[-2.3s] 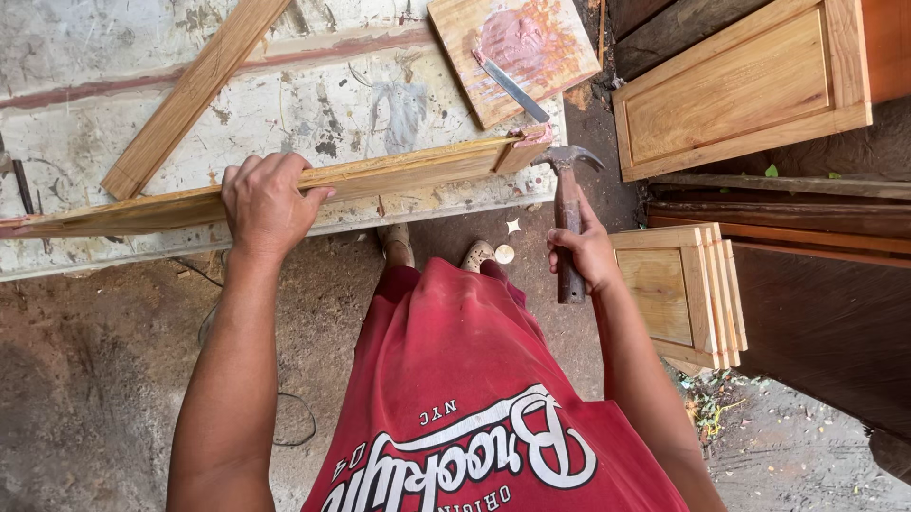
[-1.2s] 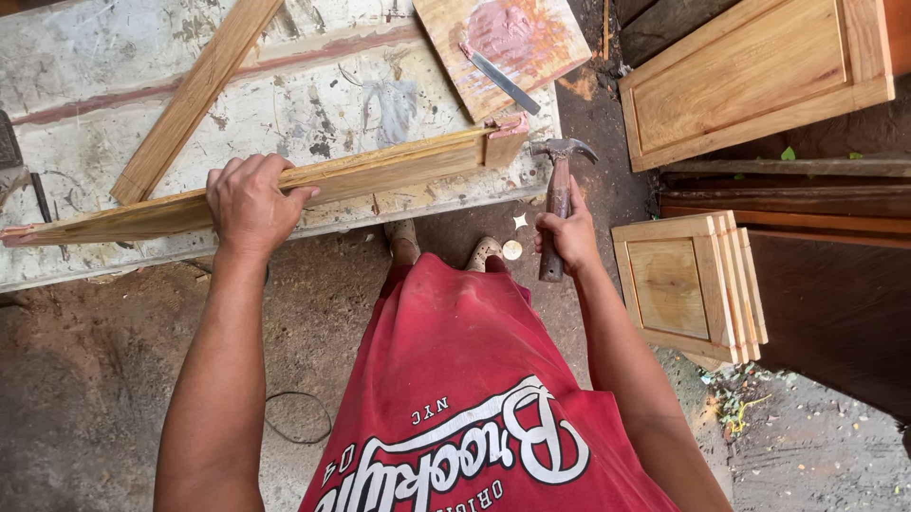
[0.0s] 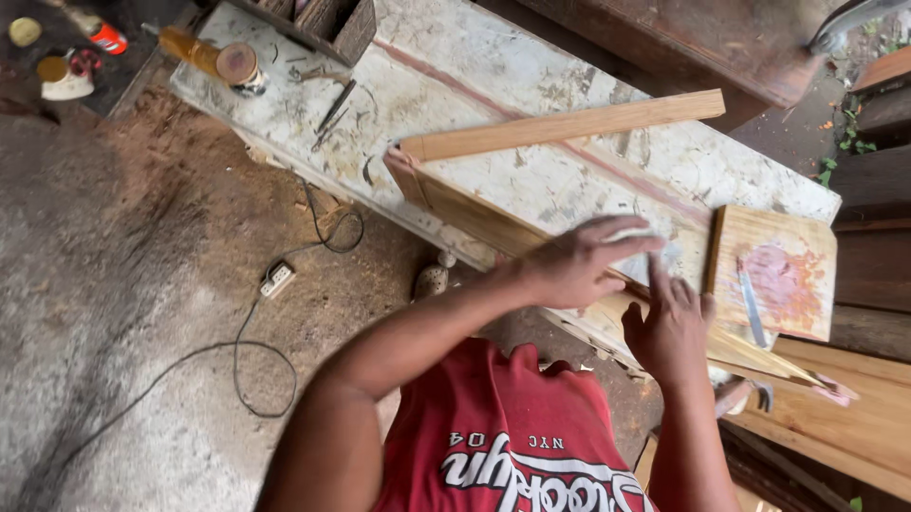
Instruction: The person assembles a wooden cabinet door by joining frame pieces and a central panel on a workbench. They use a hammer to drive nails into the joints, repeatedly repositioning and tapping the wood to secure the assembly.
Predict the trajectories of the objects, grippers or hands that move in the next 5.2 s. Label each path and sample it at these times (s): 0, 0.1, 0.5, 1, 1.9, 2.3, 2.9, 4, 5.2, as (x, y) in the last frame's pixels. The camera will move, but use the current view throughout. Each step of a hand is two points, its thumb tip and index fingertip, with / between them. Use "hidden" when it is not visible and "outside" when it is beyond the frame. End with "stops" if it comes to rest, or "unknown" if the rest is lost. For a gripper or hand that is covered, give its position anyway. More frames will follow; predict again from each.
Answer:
long wooden cabinet door panel: (584, 277) (590, 273) (627, 289) (631, 295) (657, 285) (659, 283) (660, 288) (630, 286) (647, 313)
long grooved wooden frame strip: (562, 125) (562, 125) (599, 114) (591, 113) (673, 102) (697, 130) (720, 188) (704, 246) (711, 298)
left hand: (619, 279)/(654, 240) (568, 202)/(589, 168) (478, 144)/(481, 101) (497, 135)/(503, 125) (564, 168)/(600, 86) (563, 183)/(596, 111) (573, 200)/(615, 148) (577, 214)/(607, 176) (561, 231)/(584, 199)
right hand: (638, 301)/(663, 253) (637, 294)/(648, 269) (657, 316)/(683, 305) (656, 318)/(684, 307) (669, 278)/(698, 289) (670, 273)/(697, 292) (671, 274)/(694, 291) (671, 282)/(688, 288) (778, 390)/(821, 401)

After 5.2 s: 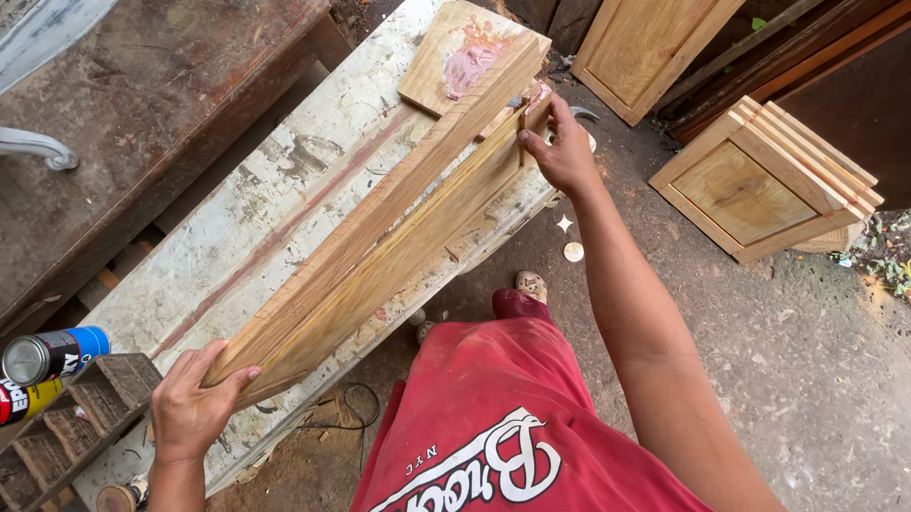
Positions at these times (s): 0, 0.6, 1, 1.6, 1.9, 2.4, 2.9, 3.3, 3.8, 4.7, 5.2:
claw hammer with brown handle: (581, 119) (581, 119) (572, 171) (594, 131) (507, 109) (494, 104) (359, 218) (231, 368) (232, 373) (172, 438) (163, 448)
long wooden cabinet door panel: (406, 256) (412, 250) (381, 265) (346, 280) (327, 319) (319, 350) (301, 368) (328, 330) (327, 339) (332, 324) (331, 302)
long grooved wooden frame strip: (391, 199) (402, 214) (358, 232) (322, 252) (305, 295) (287, 327) (286, 342) (308, 299) (298, 296) (295, 296) (300, 278)
left hand: (255, 369)/(224, 342) (285, 380)/(248, 344) (356, 274)/(314, 254) (325, 293)/(287, 278) (303, 313)/(287, 275) (282, 325)/(283, 307) (287, 348)/(266, 338) (315, 296)/(283, 292) (311, 296)/(285, 296) (304, 291)/(282, 283) (284, 251)/(269, 250)
right hand: (519, 138)/(542, 94) (517, 135)/(539, 89) (550, 145)/(571, 112) (574, 175)/(587, 133) (509, 167)/(458, 105) (495, 224)/(429, 152) (344, 332)/(263, 290) (212, 451)/(124, 464) (221, 435)/(148, 446) (142, 508)/(146, 492) (135, 510)/(138, 498)

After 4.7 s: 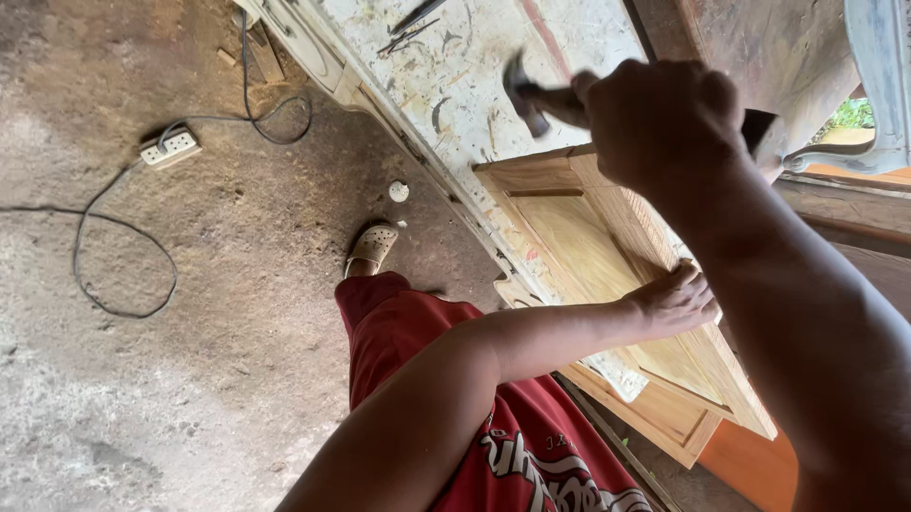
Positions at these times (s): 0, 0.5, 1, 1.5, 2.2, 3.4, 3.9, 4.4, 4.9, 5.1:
claw hammer with brown handle: (598, 111) (599, 97) (599, 102) (856, 192) (623, 461) (613, 436) stops
long wooden cabinet door panel: (612, 284) (602, 255) (605, 265) (638, 286) (681, 362) (655, 385) (605, 366) (754, 345) (593, 195) (547, 209)
long grooved wooden frame strip: (669, 277) (648, 243) (642, 245) (706, 284) (708, 349) (675, 380) (686, 403) (827, 297) (548, 140) (501, 156)
left hand: (685, 303)/(703, 289) (693, 259)/(701, 245) (677, 278)/(709, 262) (707, 304)/(734, 288) (672, 335)/(722, 322) (633, 358)/(659, 341) (636, 370)/(660, 352) (704, 298)/(728, 240) (524, 204)/(463, 144) (498, 207)/(444, 149)
right hand: (611, 138)/(605, 121) (597, 109)/(589, 92) (613, 113)/(583, 79) (886, 254)/outside (606, 451)/(610, 453) (586, 387)/(577, 377) (586, 392)/(580, 372) (726, 400)/(750, 385) (663, 229)/(681, 209) (627, 225)/(636, 212)

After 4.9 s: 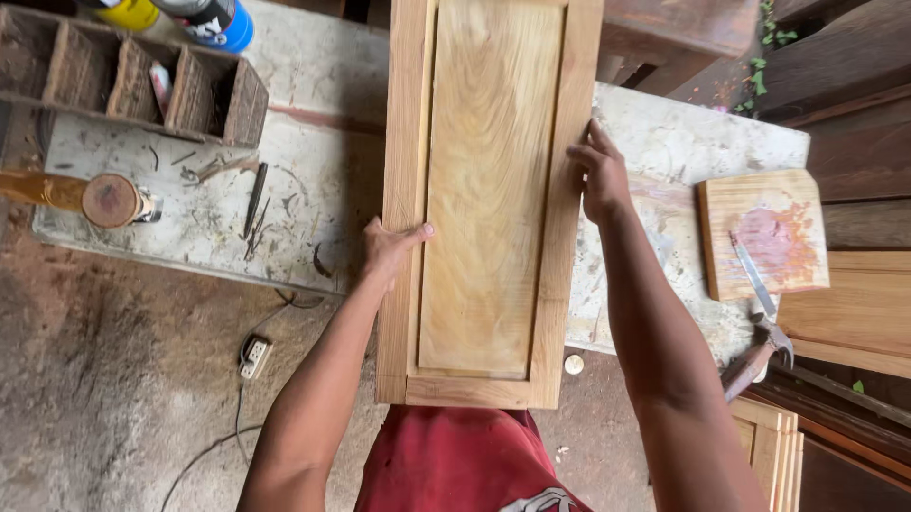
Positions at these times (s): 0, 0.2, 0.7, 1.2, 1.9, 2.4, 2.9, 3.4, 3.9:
long wooden cabinet door panel: (487, 178) (472, 213) (467, 190) (488, 200) (478, 223) (479, 224) (482, 187) (504, 158) (532, 133)
long grooved wooden frame strip: (403, 178) (394, 210) (395, 182) (418, 196) (410, 217) (411, 218) (416, 180) (423, 148) (459, 124)
left hand: (435, 231)/(372, 221) (427, 244)/(368, 232) (421, 211)/(365, 186) (410, 337)/(389, 260) (427, 361)/(379, 310) (430, 360)/(384, 310) (390, 282)/(378, 294) (391, 274)/(377, 276) (444, 200)/(421, 217)
right hand: (571, 154)/(585, 119) (552, 170)/(563, 148) (536, 149)/(537, 146) (579, 307)/(597, 279) (502, 368)/(544, 336) (503, 367)/(542, 334) (540, 306)/(535, 316) (558, 304)/(548, 310) (571, 225)/(584, 251)

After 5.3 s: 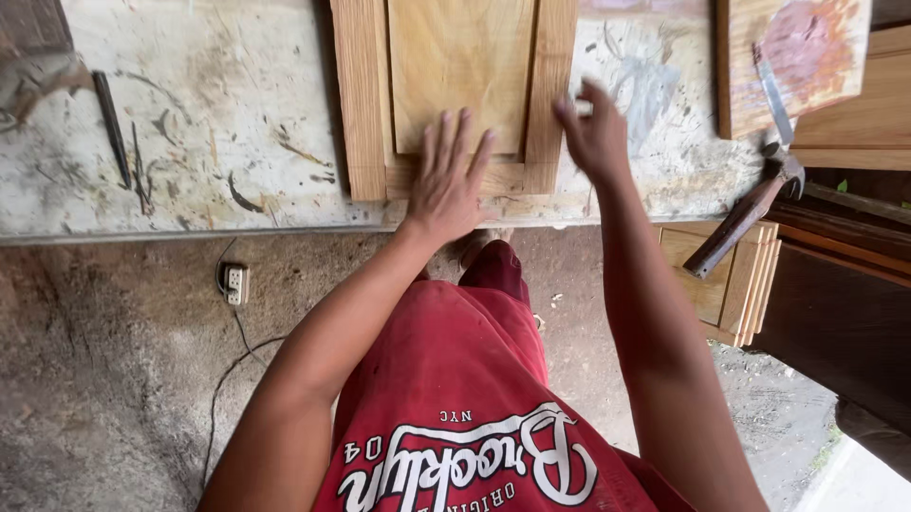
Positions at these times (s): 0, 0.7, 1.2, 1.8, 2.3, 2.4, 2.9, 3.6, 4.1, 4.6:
claw hammer with brown handle: (746, 213) (746, 213) (746, 213) (774, 223) (621, 294) (558, 278) (495, 252) (573, 238) (637, 128) (629, 158)
long wooden cabinet door panel: (463, 21) (466, 25) (477, 15) (486, 35) (486, 35) (486, 35) (486, 35) (486, 35) (486, 35) (474, 46)
long grooved wooden frame strip: (359, 21) (368, 28) (374, 17) (385, 22) (385, 22) (385, 22) (385, 22) (385, 22) (385, 22) (369, 51)
left hand: (504, 227)/(489, 135) (509, 206)/(514, 127) (504, 210)/(502, 127) (430, 77)/(388, 8) (459, 97)/(457, 27) (459, 85)/(454, 14) (438, 87)/(428, 13) (435, 97)/(423, 28) (417, 233)/(362, 166) (416, 213)/(350, 159)
right hand: (554, 108)/(584, 90) (550, 15)/outside (550, 45)/(588, 35) (736, 237)/(764, 233) (596, 306)/(625, 295) (538, 298)/(560, 276) (513, 244)/(499, 227) (574, 236)/(583, 242) (627, 168)/(657, 144) (556, 152)/(567, 173)

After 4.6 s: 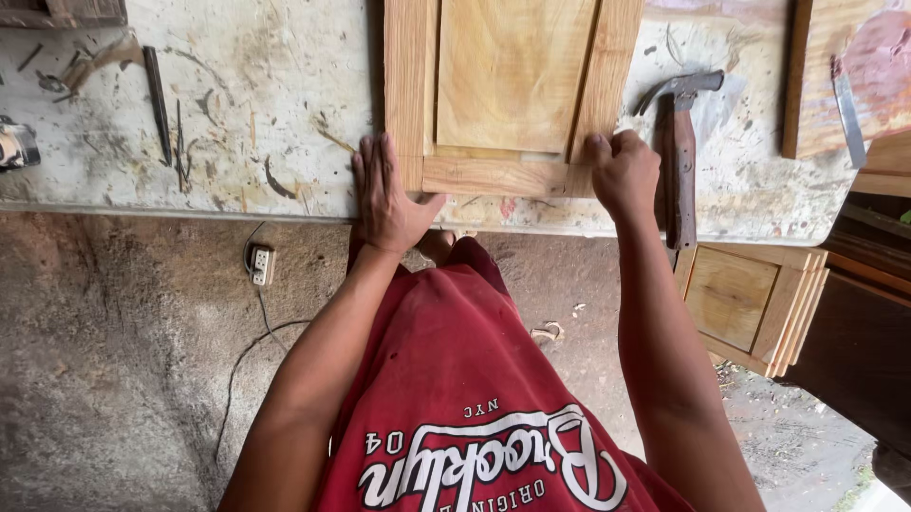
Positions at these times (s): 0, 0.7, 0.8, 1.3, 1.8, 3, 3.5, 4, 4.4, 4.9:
claw hammer with brown handle: (679, 154) (679, 154) (679, 154) (679, 154) (679, 154) (648, 152) (654, 201) (442, 221) (201, 200) (233, 88)
long wooden cabinet door panel: (517, 26) (500, 53) (500, 52) (503, 41) (498, 38) outside outside stops
long grooved wooden frame strip: (408, 26) (395, 52) (395, 52) (401, 42) (394, 39) outside outside stops
left hand: (444, 198)/(382, 137) (434, 228)/(377, 176) (432, 227)/(375, 176) (434, 221)/(380, 169) (430, 221)/(377, 168) (487, 228)/(479, 180) (149, 197)/(153, 192) (100, 221)/(111, 219) outside outside
right hand: (594, 143)/(602, 166) (576, 177)/(591, 184) (572, 173)/(591, 178) (572, 169)/(587, 179) (569, 169)/(586, 178) (634, 191)/(679, 162) (640, 236)/(658, 229) (465, 259)/(488, 241) (282, 224)/(298, 174) (298, 136)/(319, 92)

